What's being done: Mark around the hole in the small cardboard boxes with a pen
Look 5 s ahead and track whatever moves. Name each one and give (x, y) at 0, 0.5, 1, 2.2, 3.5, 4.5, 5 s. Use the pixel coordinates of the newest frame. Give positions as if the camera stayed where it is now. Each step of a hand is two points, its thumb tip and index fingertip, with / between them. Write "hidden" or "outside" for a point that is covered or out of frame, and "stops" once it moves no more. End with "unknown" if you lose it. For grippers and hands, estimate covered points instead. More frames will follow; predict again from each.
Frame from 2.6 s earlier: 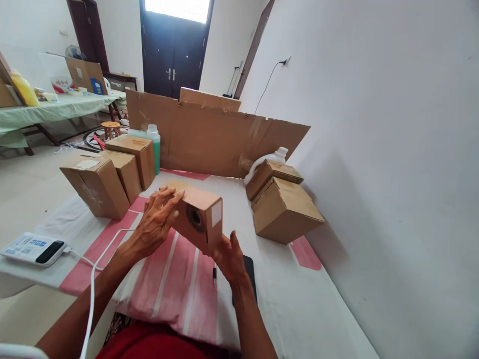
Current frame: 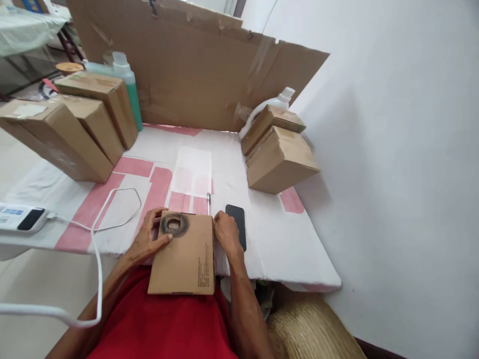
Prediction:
white pen with a black clip: (209, 204) (230, 223) (210, 230) (213, 207) stops
black smartphone: (237, 226) (237, 226) (237, 226) (235, 224) (191, 238) (233, 222) (231, 223)
right hand: (212, 218)/(212, 223) (211, 214)/(210, 216) (195, 225)/(191, 230) (226, 232)/(242, 229) (210, 226)/(181, 234) (239, 221)/(239, 221) (235, 227)/(238, 222)

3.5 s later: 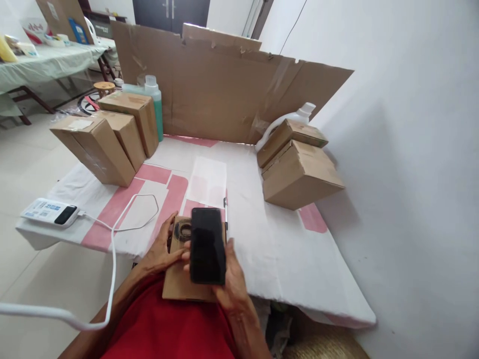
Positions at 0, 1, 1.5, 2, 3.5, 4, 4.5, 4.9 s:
flat cardboard box with a ringed hole and printed text: hidden (194, 255) (195, 256) (207, 233) hidden hidden (89, 175) (89, 175)
small cardboard box with a blackened corner hole: (302, 177) (302, 177) (302, 177) (302, 177) (302, 177) (301, 176) (192, 183) (197, 177)
black smartphone: (207, 245) (247, 235) (245, 236) hidden (248, 237) stops
right hand: (227, 235)/(197, 241) (254, 235)/(253, 235) (250, 240)/(253, 235) (224, 241)/(227, 218) (365, 200)/(354, 198) (336, 198)/(314, 188) (216, 179)/(206, 185) (216, 204)/(210, 183)

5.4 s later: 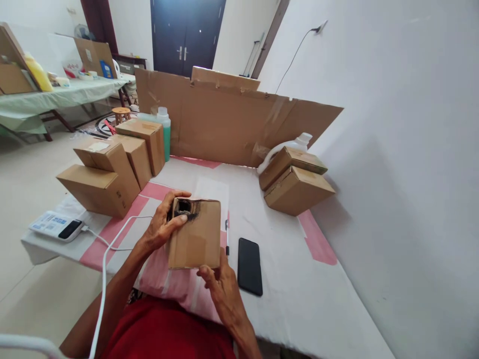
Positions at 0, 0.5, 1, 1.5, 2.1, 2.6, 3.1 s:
small cardboard box with a blackened corner hole: (195, 234) (197, 241) (179, 250) (182, 247) (199, 258) (198, 263) hidden
white pen with a black clip: (228, 234) (228, 234) (228, 234) (231, 230) (285, 246) (273, 252) (282, 220)
left hand: (187, 217)/(189, 197) (192, 213)/(196, 197) (182, 212)/(187, 199) (186, 230)/(181, 198) (193, 244)/(190, 205) (194, 252)/(194, 210) unknown
right hand: (207, 260)/(203, 256) (205, 213)/(207, 204) (194, 217)/(198, 208) (227, 238)/(231, 240) (248, 231)/(248, 230) (220, 237)/(218, 241) (245, 222)/(245, 230)

